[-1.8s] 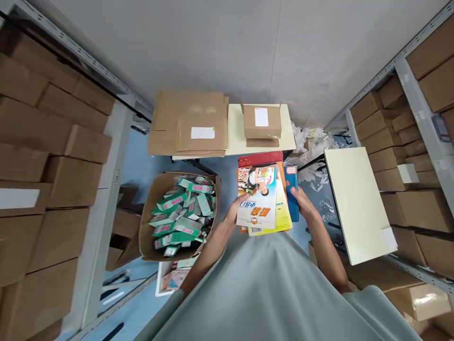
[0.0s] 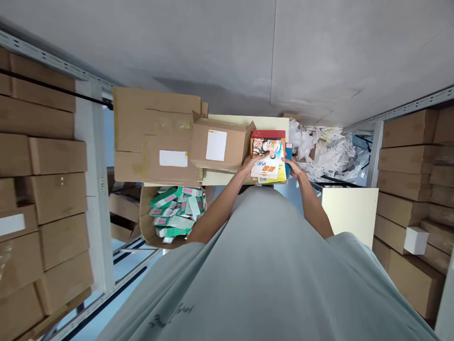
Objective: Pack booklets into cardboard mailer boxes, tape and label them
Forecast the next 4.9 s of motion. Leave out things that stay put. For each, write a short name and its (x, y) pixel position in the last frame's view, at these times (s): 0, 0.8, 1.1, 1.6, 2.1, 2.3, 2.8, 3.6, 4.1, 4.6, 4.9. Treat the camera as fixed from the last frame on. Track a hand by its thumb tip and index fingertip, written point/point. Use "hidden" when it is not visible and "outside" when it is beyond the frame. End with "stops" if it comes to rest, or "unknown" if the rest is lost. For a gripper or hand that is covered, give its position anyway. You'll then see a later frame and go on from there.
stack of colorful books: (270, 157) (271, 147) stops
small cookbook with orange title: (266, 159) (265, 161) (268, 171) (329, 264) (382, 293) (390, 292) (406, 281) (420, 283) (441, 292) (437, 316) (433, 315)
left hand: (265, 157)/(262, 158) (262, 171)/(261, 163) (271, 183)/(276, 163) (332, 257)/(329, 251) (386, 295)/(371, 273) (394, 294)/(379, 273) (412, 285)/(393, 265) (424, 275)/(399, 257) (438, 297)/(419, 277) (441, 306)/(424, 284) (436, 307)/(417, 283)
right hand: (280, 160)/(279, 154) (266, 166)/(274, 168) (272, 183)/(277, 181) (343, 276)/(364, 274) (376, 310)/(371, 295) (383, 309)/(377, 293) (407, 303)/(393, 283) (434, 306)/(411, 286) (436, 312)/(426, 295) outside/(427, 314) outside/(423, 313)

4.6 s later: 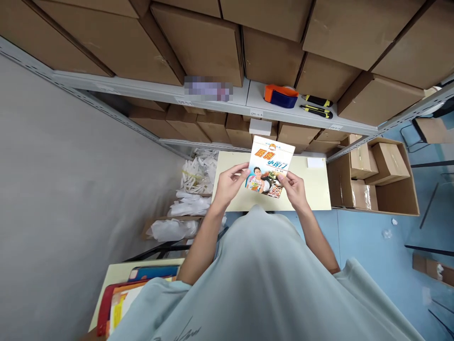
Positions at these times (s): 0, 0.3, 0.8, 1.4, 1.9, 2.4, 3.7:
small cookbook with orange title: (269, 168) (270, 169) (284, 163) (283, 164) (257, 162) (249, 165) (260, 168)
left hand: (252, 170)/(250, 165) (254, 174)/(251, 170) (284, 181)/(285, 175) (278, 181)/(278, 173) (249, 156)/(254, 161) (251, 163)/(257, 166) (248, 169)/(246, 163)
right hand: (278, 174)/(273, 172) (282, 174)/(276, 172) (277, 160)/(270, 158) (278, 167)/(272, 167) (259, 173)/(258, 171) (246, 182)/(245, 181) (284, 169)/(278, 167)

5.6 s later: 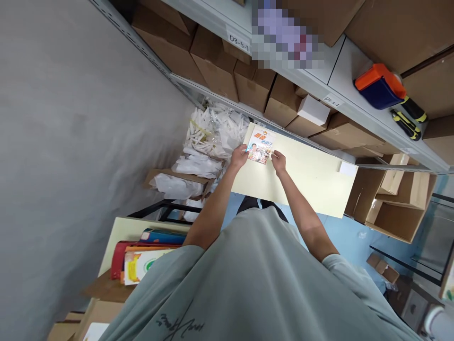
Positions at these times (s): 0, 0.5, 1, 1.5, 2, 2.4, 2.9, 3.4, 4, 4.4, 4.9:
small cardboard box with white label: (99, 314) (99, 314) (99, 314) (125, 309) (108, 330) outside (206, 262) (291, 182) (299, 177) (300, 173) (296, 171)
left hand: (251, 153)/(250, 148) (233, 208)/(229, 204) outside/(161, 334) outside outside outside outside (279, 210)/(270, 195) (290, 176)/(282, 166) (295, 170)/(291, 161) (300, 169)/(290, 161)

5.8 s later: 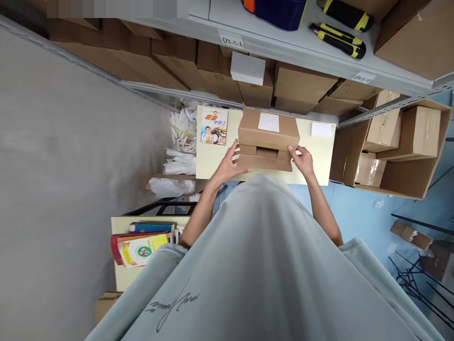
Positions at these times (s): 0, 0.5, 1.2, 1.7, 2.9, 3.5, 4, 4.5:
small cardboard box with white label: (267, 139) (263, 138) (263, 132) (262, 157) (264, 150) stops
left hand: (252, 168)/(239, 140) (242, 152)/(238, 141) (233, 141)/(240, 143) (235, 142)/(236, 143) (248, 168)/(244, 147) (248, 169)/(245, 148) (216, 153)/(213, 140) (233, 154)/(237, 152)
right hand: (289, 147)/(288, 146) (279, 153)/(281, 154) (280, 153)/(286, 144) (280, 163)/(282, 158) (286, 137)/(285, 130) (284, 138)/(284, 131) (289, 149)/(297, 139) (288, 162)/(286, 160)

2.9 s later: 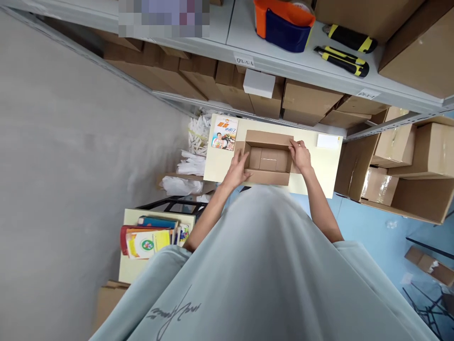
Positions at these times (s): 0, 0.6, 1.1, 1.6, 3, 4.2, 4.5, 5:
small cardboard box with white label: (268, 158) (268, 158) (268, 158) (267, 156) (276, 129) stops
translucent white wrapping sheet: hidden hidden hidden hidden (141, 186) (140, 179) (161, 169) (246, 175)
left hand: (251, 174)/(249, 154) (251, 175)/(250, 155) (222, 158)/(221, 146) (238, 160)/(242, 158) (172, 179)/(172, 180) (147, 180)/(147, 175) (151, 185)/(163, 183) (224, 164)/(220, 155)
right hand: (291, 147)/(290, 140) (288, 147)/(289, 141) (292, 159)/(300, 149) (290, 171)/(289, 169) (171, 174)/(184, 176) (132, 172)/(146, 173) (145, 162)/(159, 162) (243, 169)/(253, 165)

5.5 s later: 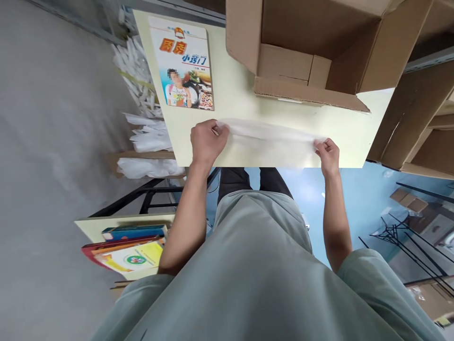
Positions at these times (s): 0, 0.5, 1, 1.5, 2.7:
small cookbook with orange title: (184, 64) (184, 64) (184, 64) (179, 65) (252, 133)
translucent white wrapping sheet: (270, 142) (272, 135) (276, 138) (280, 135) (280, 135)
left hand: (226, 127)/(222, 134) (272, 141)/(269, 129) (255, 137)/(245, 119) (169, 78)/(167, 85) (229, 142)/(221, 135)
right hand: (314, 139)/(318, 145) (276, 141)/(279, 126) (263, 135)/(269, 119) (189, 110)/(196, 93) (293, 146)/(295, 140)

